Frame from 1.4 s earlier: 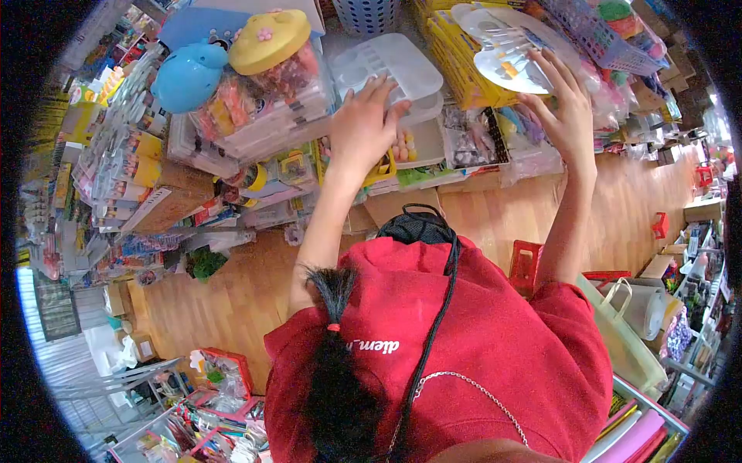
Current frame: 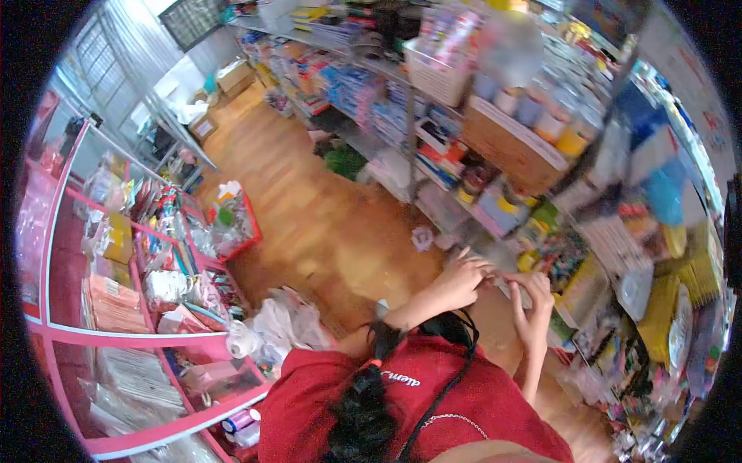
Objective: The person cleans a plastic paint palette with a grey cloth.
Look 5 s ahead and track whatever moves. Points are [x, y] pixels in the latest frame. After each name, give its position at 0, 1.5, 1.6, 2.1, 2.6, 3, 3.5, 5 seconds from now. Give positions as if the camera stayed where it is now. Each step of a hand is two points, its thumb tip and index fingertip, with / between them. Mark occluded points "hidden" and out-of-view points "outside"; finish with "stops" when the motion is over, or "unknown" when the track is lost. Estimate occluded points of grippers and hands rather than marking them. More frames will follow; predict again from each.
grey cloth: hidden [338, 131] [357, 179] [501, 307] [610, 381] [602, 379] [608, 374] [615, 365]
white six-well paint palette: [634, 289] [634, 289] [634, 289] [634, 289] [653, 294] [649, 288] [660, 291] [644, 292]
case of acrylic markers: [684, 110] [684, 110] [684, 110] [684, 110] [684, 110] [684, 110] [684, 110] [681, 67]
left hand: [488, 284]/[494, 272] [287, 187]/[293, 185] [309, 211]/[316, 210] [473, 279]/[474, 277] [636, 318]/[642, 307] [632, 310]/[636, 303] [650, 311]/[652, 304] [676, 52]/[641, 14]
right hand: [515, 283]/[511, 277] [339, 123]/[347, 121] [359, 168]/[367, 167] [511, 304]/[512, 296] [619, 380]/[616, 372] [612, 377]/[608, 372] [617, 376]/[614, 368] [623, 366]/[621, 358]

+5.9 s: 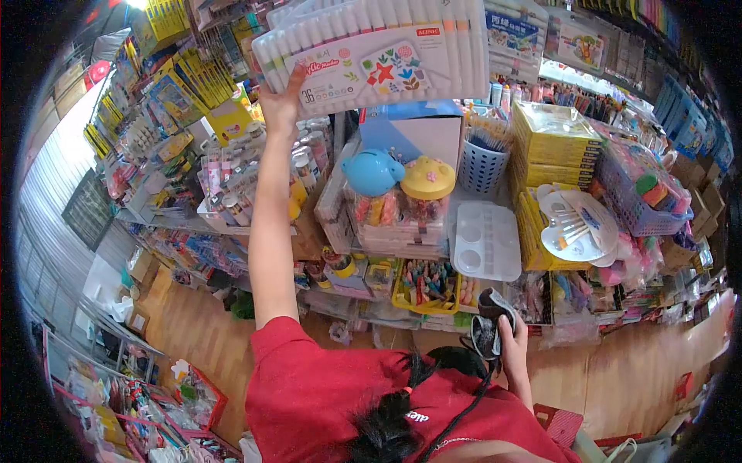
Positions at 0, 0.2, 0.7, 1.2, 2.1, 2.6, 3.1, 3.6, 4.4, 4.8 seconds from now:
grey cloth: [489, 324] [491, 326] [492, 326] [493, 327] [516, 313] [543, 310] [534, 315] [508, 344] [417, 329] [497, 285]
white six-well paint palette: [487, 241] [487, 241] [487, 241] [487, 241] [487, 241] [484, 231] [484, 226] [454, 317] [415, 348] [414, 346]
case of acrylic markers: [373, 58] [376, 68] [381, 73] [378, 73] hidden hidden hidden hidden hidden hidden
left hand: [301, 66]/[290, 63] [313, 77]/[304, 76] [322, 74]/[311, 80] [325, 77]/[309, 84] [494, 289]/[499, 256] [482, 269]/[494, 247] [486, 266]/[481, 256] [416, 353]/[419, 325] [388, 392]/[382, 361] [381, 397]/[382, 361]
right hand: [502, 316]/[498, 310] [502, 320]/[498, 313] [504, 320]/[499, 314] [504, 320]/[500, 313] [526, 306]/[520, 299] [551, 299]/[541, 298] [543, 304]/[533, 302] [518, 352]/[512, 321] [430, 321]/[419, 299] [509, 273]/[505, 258]

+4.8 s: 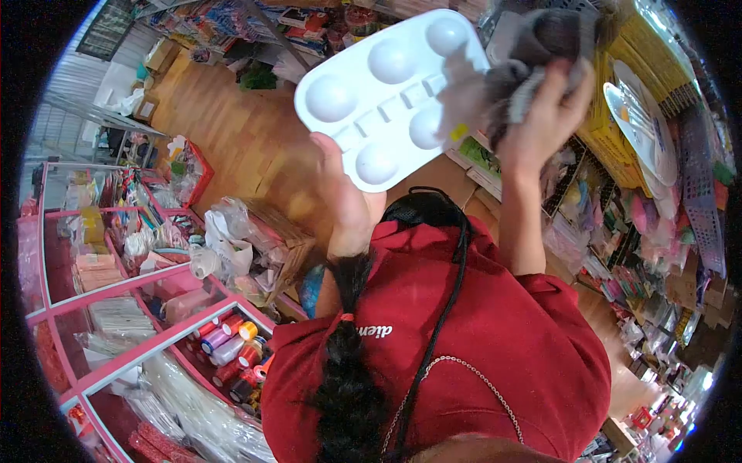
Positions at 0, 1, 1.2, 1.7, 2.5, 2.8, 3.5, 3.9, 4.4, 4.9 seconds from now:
grey cloth: [533, 69] [412, 73] [402, 92] [425, 78] [437, 59] [356, 118] [424, 64] [406, 92] [430, 105] [384, 115]
white six-well paint palette: [392, 100] [393, 109] [387, 96] [390, 111] [366, 106] [371, 96] [350, 87] [350, 94] [356, 104] [384, 103]
left hand: [311, 133]/[341, 96] [365, 129]/[383, 116] [361, 124]/[379, 111] [346, 127]/[372, 112] [295, 129]/[318, 109] [297, 125]/[326, 107] [284, 120]/[300, 110] [285, 132]/[306, 114] [280, 130]/[298, 117] [315, 123]/[336, 108]
right hand: [556, 61]/[557, 46] [412, 71]/[414, 36] [397, 110]/[398, 66] [429, 85]/[426, 59] [442, 64]/[435, 36] [364, 143]/[340, 118] [423, 81]/[414, 55] [427, 93]/[403, 80] [439, 106]/[425, 83] [399, 116]/[379, 87]

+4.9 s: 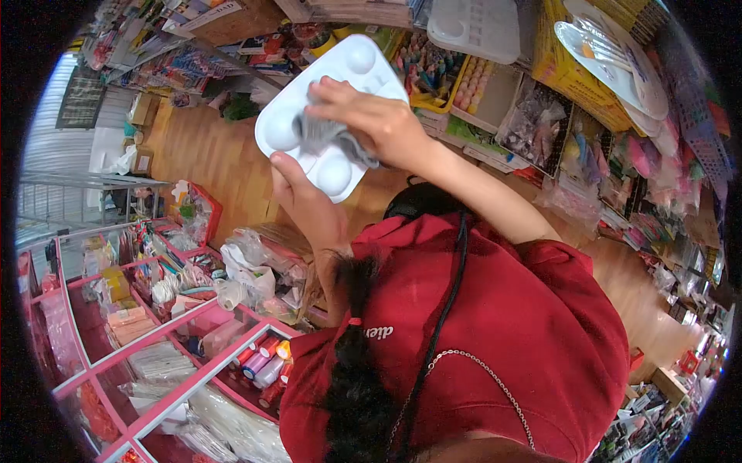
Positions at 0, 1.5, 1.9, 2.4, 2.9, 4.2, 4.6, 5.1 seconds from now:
grey cloth: [327, 131] [314, 125] [368, 204] [377, 193] [312, 146] [350, 139] [326, 114] [324, 126]
white six-well paint palette: [330, 116] [311, 129] [334, 133] [350, 114] [372, 104] [374, 110] [368, 153] [368, 166]
left hand: [265, 159]/[287, 135] [263, 170]/[277, 155] [339, 180]/[340, 158] [373, 179]/[325, 161] [332, 165]/[298, 145] [346, 128]/[349, 102] [327, 88]/[325, 86] [320, 107]/[320, 85]
right hand: [345, 126]/[311, 107] [337, 122]/[301, 115] [382, 92]/[325, 116] [380, 116]/[356, 113] [389, 120]/[369, 118] [387, 132]/[378, 124] [375, 163]/[365, 158] [373, 175]/[361, 166]

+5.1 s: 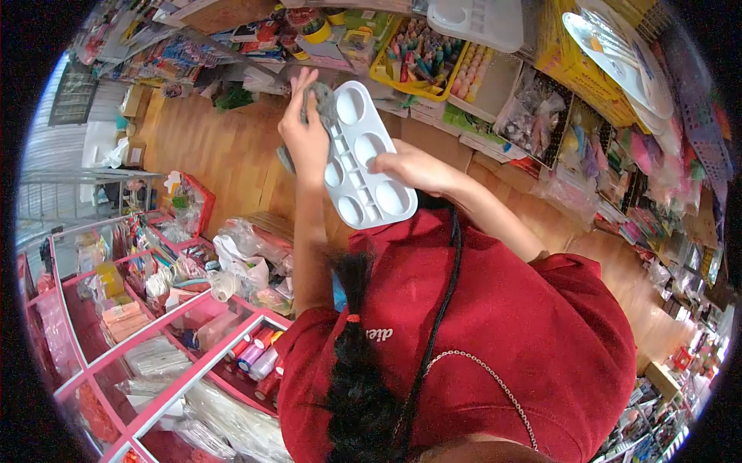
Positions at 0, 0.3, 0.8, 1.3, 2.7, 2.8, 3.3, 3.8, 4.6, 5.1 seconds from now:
grey cloth: [318, 113] [369, 107] [307, 119] [318, 105] [407, 136] [433, 138] [443, 147] [380, 88] [492, 140] [535, 146]
white six-well paint palette: [363, 155] [393, 97] [354, 149] [363, 161] [426, 94] [401, 101] [447, 86] [447, 116] [470, 82] [506, 99]
left hand: [313, 93]/[314, 71] [372, 140]/[369, 120] [295, 108]/[294, 88] [321, 92]/[317, 68] [415, 118]/[402, 110] [433, 127]/[426, 120] [446, 141]/[444, 127] [372, 52]/[354, 47] [494, 136]/[507, 124] [537, 143]/[530, 128]
right hand: [368, 165]/[356, 155] [407, 110]/[396, 110] [368, 140]/[356, 123] [382, 137]/[356, 144] [467, 91]/[411, 100] [458, 99]/[401, 103] [492, 94]/[441, 82] [501, 137]/[463, 108] [545, 139]/[494, 95] [569, 118]/[506, 103]

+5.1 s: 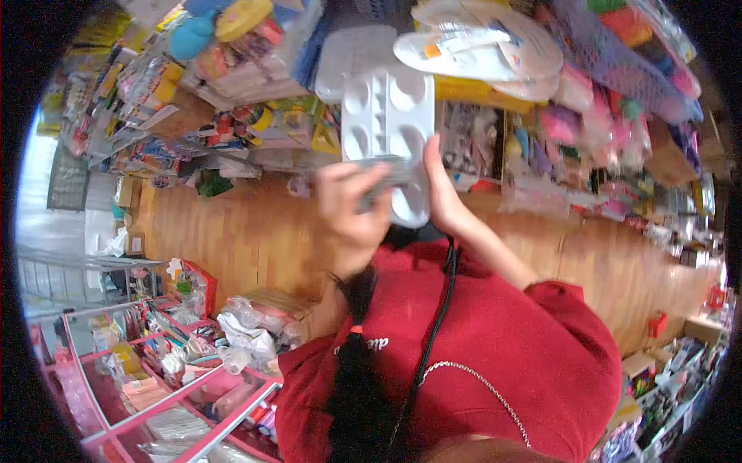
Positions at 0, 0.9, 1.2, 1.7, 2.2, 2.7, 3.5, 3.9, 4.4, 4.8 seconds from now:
grey cloth: [383, 179] [283, 185] [276, 188] [254, 184] [245, 184] [223, 199] [219, 202] [232, 202] [239, 195] [331, 153]
white six-well paint palette: [387, 141] [491, 94] [499, 49] [497, 39] stops
translucent white paint palette: [354, 56] [354, 56] [354, 56] [354, 56] [354, 56] [350, 62] [340, 40] [364, 10] [345, 41] [300, 109]
left hand: [386, 176]/[369, 168] [227, 173]/[221, 173] [219, 184]/[213, 177] [211, 176]/[211, 170] [206, 175]/[202, 164] [186, 192]/[187, 185] [183, 196]/[185, 188] [198, 193]/[198, 185] [207, 209]/[208, 191] [335, 162]/[324, 121]
right hand: [430, 135]/[378, 148] [596, 83]/[565, 57] [583, 52]/[563, 32] [543, 46]/[541, 42] [539, 53]/[577, 61] [338, 106]/[333, 93] [327, 55]/[329, 45] [349, 27]/[358, 21] [341, 83]/[354, 79] [341, 173]/[348, 124]

